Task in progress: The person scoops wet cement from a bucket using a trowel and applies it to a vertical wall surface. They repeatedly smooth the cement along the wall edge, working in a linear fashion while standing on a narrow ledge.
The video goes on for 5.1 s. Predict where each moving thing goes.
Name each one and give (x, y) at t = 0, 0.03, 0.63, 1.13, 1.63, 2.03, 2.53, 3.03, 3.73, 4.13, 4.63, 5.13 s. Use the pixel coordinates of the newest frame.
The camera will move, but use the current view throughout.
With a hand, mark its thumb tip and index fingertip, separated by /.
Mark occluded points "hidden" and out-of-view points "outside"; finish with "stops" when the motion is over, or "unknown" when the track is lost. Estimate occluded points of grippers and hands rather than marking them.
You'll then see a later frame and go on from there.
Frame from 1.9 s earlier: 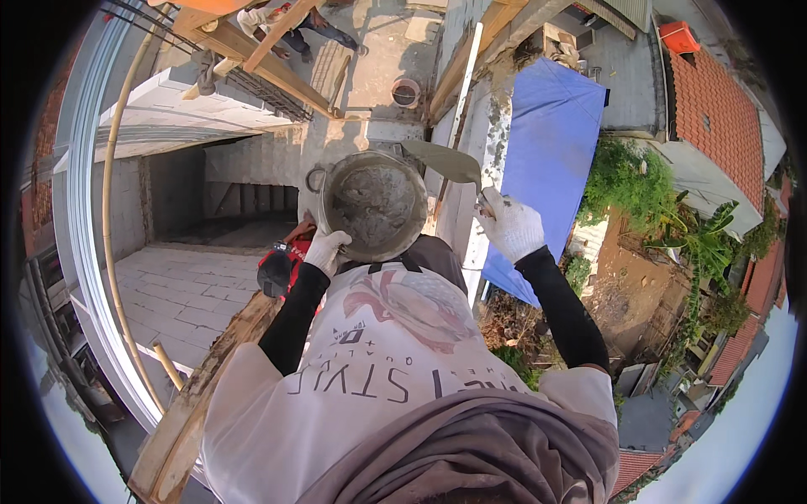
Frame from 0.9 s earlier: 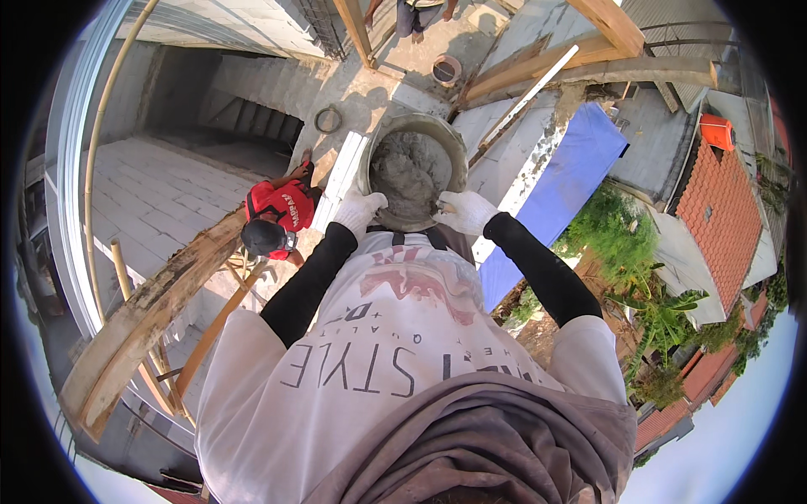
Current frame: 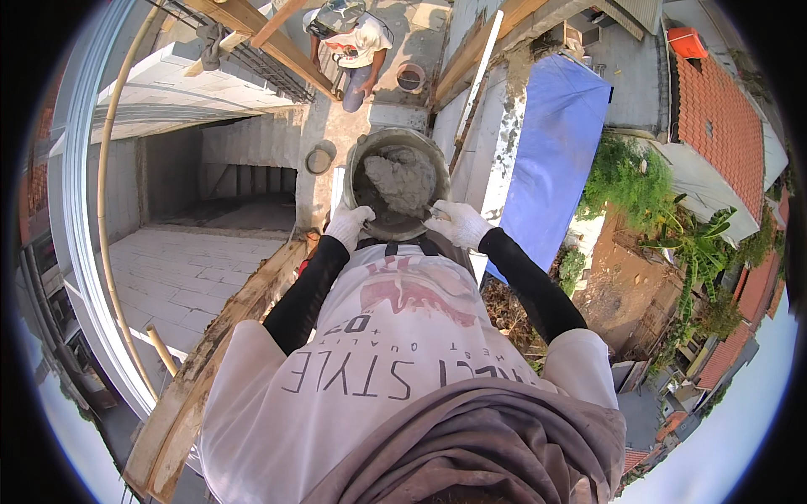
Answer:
grey cement bucket: (397, 183) (398, 182) (365, 197) (355, 199) (344, 204) (348, 203) (355, 199) (389, 178) (389, 184) (389, 181) (375, 189) (349, 196)
metal trowel with wooden handle: (410, 192) (411, 190) (518, 97) (510, 98) (517, 51) (517, 67) (511, 97) (413, 141) (396, 213) (398, 195) (484, 155) (510, 65)
left hand: (370, 215)/(368, 197) (370, 216)/(369, 197) (339, 231)/(337, 208) (331, 236)/(328, 213) (320, 243)/(318, 220) (322, 239)/(320, 216) (328, 233)/(325, 211) (367, 213)/(357, 184) (367, 221)/(354, 195) (365, 217)/(358, 195) (347, 222)/(343, 196) (329, 233)/(325, 208)
right hand: (430, 223)/(438, 220) (431, 223)/(439, 222) (511, 120)/(514, 128) (494, 108)/(486, 113) (489, 51)/(499, 58) (502, 80)/(509, 82) (486, 120)/(504, 117) (446, 164)/(451, 153) (413, 229)/(423, 228) (419, 223)/(426, 221) (492, 190)/(486, 197) (494, 74)/(507, 76)

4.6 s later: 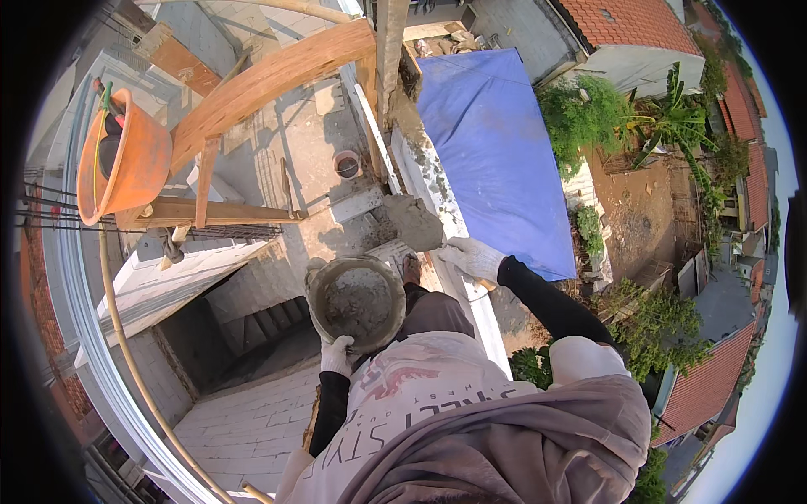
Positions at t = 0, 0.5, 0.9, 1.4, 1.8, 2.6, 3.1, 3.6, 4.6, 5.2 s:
grey cement bucket: (357, 302) (339, 318) (339, 318) (343, 309) (361, 286) (361, 306) (362, 302) (359, 297) (352, 302) (332, 315)
metal trowel with wooden handle: (420, 228) (401, 123) (400, 116) (412, 142) (350, 249) (406, 296) (393, 299) (382, 309) (417, 215) (414, 131)
left hand: (349, 341)/(335, 321) (339, 357)/(326, 339) (337, 359)/(325, 338) (343, 347)/(330, 330) (360, 326)/(334, 312) (367, 340)/(333, 325) (368, 337)/(334, 322) (365, 334)/(344, 323) (346, 339)/(332, 316) (332, 352)/(322, 336)
right hand: (442, 255)/(444, 260) (392, 142)/(405, 134) (389, 129)/(398, 136) (417, 194)/(428, 179) (392, 249)/(389, 240) (421, 299)/(416, 286) (415, 299)/(403, 288) (410, 314)/(401, 301) (436, 256)/(446, 246) (398, 165)/(416, 155)

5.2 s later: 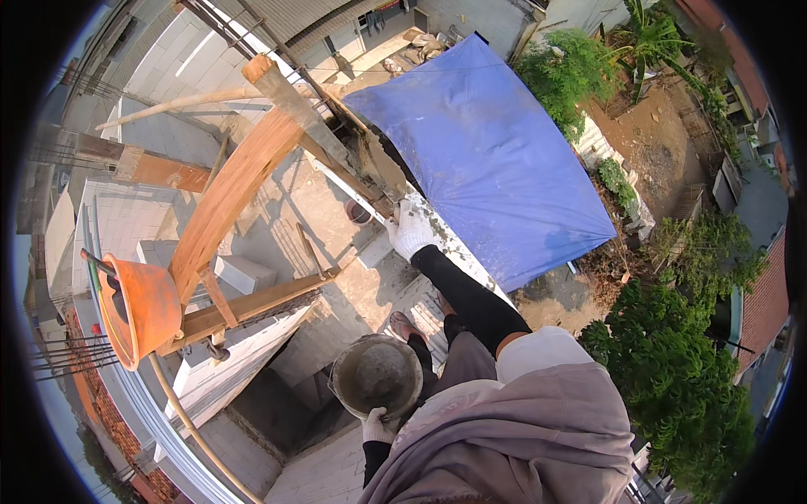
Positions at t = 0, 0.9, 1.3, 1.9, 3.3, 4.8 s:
grey cement bucket: (376, 377) (395, 353) (400, 359) (390, 354) (374, 375) (375, 376)
metal trowel with wooden handle: (390, 180) (391, 333) (421, 364) (399, 362) (374, 149) (370, 150)
left hand: (384, 411)/(372, 398) (407, 387)/(388, 376) (407, 391)/(385, 379) (397, 389)/(382, 377) (380, 410)/(375, 399) (381, 414)/(373, 402)
right hand: (387, 221)/(402, 203) (423, 334)/(419, 319) (441, 364)/(436, 352) (430, 367)/(441, 358) (371, 175)/(385, 171) (359, 187)/(373, 178)

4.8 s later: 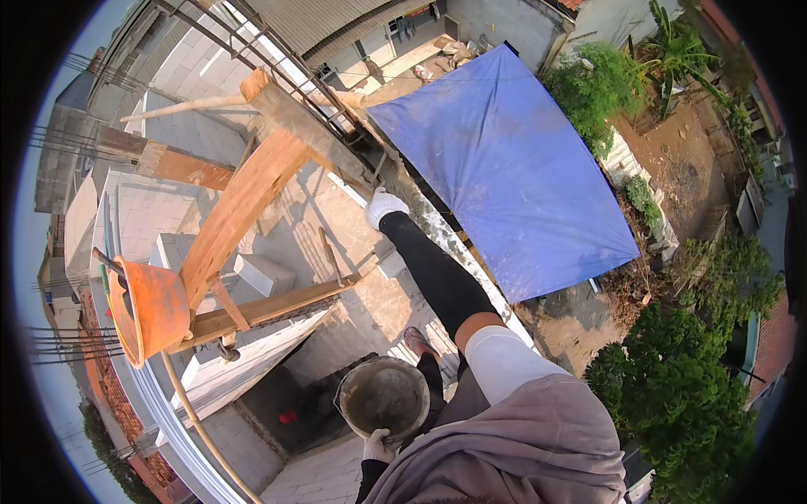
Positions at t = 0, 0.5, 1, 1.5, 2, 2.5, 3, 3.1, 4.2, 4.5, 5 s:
grey cement bucket: (382, 398) (375, 362) (355, 345) (384, 385) (356, 377) (372, 353) (413, 339) (409, 344) (363, 385) (387, 345) (366, 314)
metal trowel with wooden handle: (380, 169) (399, 322) (367, 285) (418, 366) (383, 379) (392, 362) (426, 348) (430, 346) (396, 238) (398, 315) (380, 312)
left hand: (386, 436)/(379, 423) (373, 400)/(359, 379) (350, 384)/(329, 348) (371, 415)/(347, 381) (350, 417)/(326, 391) (365, 389)/(349, 368) (399, 376)/(389, 357) (395, 379)/(388, 367) (362, 422)/(348, 407) (368, 380)/(357, 356) (347, 361)/(327, 329)
right hand: (369, 208)/(383, 197) (444, 346)/(447, 327) (407, 301)/(406, 278) (459, 384)/(458, 365) (411, 398)/(405, 376) (426, 395)/(428, 370) (456, 386)/(459, 362) (459, 385)/(462, 363) (406, 288)/(420, 264) (435, 341)/(428, 327) (430, 331)/(419, 315)

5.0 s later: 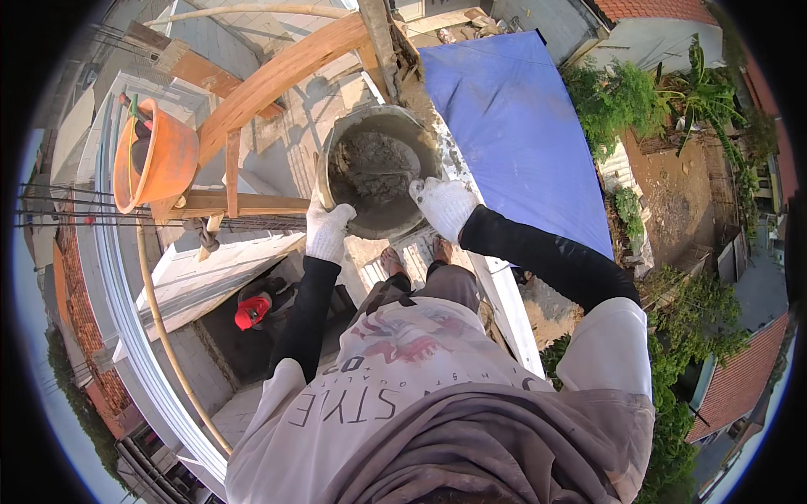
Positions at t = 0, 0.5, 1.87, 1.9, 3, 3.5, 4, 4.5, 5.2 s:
grey cement bucket: (380, 170) (367, 179) (330, 276) (333, 269) (388, 169) (366, 160) (347, 159) (341, 175) (365, 168)
metal trowel with wooden handle: (391, 174) (404, 188) (415, 56) (422, 53) (388, 159) (396, 143) (367, 143) (379, 165) (366, 201)
left hand: (349, 210)/(339, 179) (336, 223)/(319, 178) (326, 311)/(314, 293) (327, 307)/(316, 290) (349, 205)/(341, 164) (334, 196)/(319, 159) (324, 200)/(309, 173) (320, 217)/(299, 178) (343, 214)/(329, 183)
right hand: (430, 200)/(423, 185) (428, 216)/(438, 211) (412, 92)/(428, 87) (412, 84)/(428, 79) (429, 193)/(420, 171) (421, 153)/(413, 133) (391, 146)/(385, 131) (392, 181)/(409, 169) (387, 227)/(381, 219)

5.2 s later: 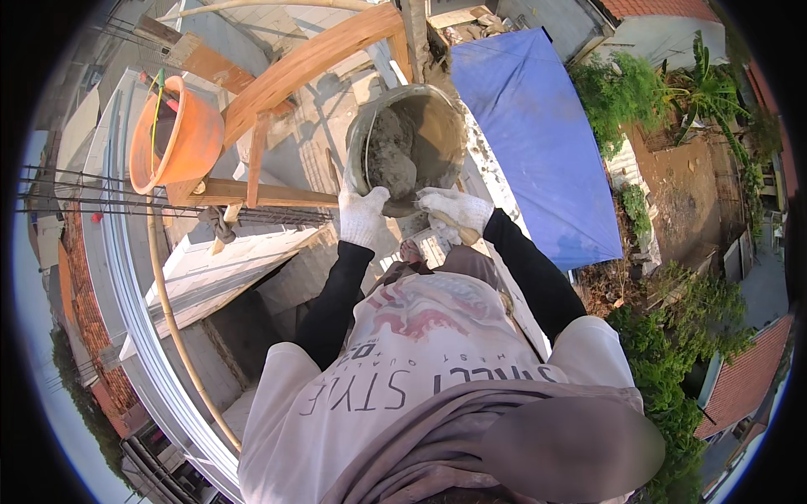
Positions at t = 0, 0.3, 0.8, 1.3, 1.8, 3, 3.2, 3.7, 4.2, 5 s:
grey cement bucket: (406, 149) (417, 160) (377, 225) (343, 255) (406, 175) (381, 149) (385, 159) (397, 123) (361, 235) (376, 190)
metal trowel with wooden handle: (403, 183) (415, 184) (485, 121) (468, 15) (435, 197) (407, 157) (405, 175) (392, 159) (479, 132) (418, 186)
left hand: (384, 192)/(369, 163) (395, 194)/(385, 173) (363, 258)/(351, 234) (338, 290)/(326, 275) (379, 203)/(372, 175) (349, 185)/(331, 143) (345, 196)/(334, 149) (364, 168)/(353, 139) (349, 264)/(346, 256) (360, 221)/(348, 203)
right hand: (426, 207)/(416, 202) (437, 205)/(430, 208) (478, 170)/(479, 162) (441, 59)/(458, 49) (446, 233)/(451, 226) (427, 162)/(437, 155) (434, 177)/(432, 186) (424, 175)/(410, 186) (497, 171)/(485, 177) (453, 229)/(460, 217)

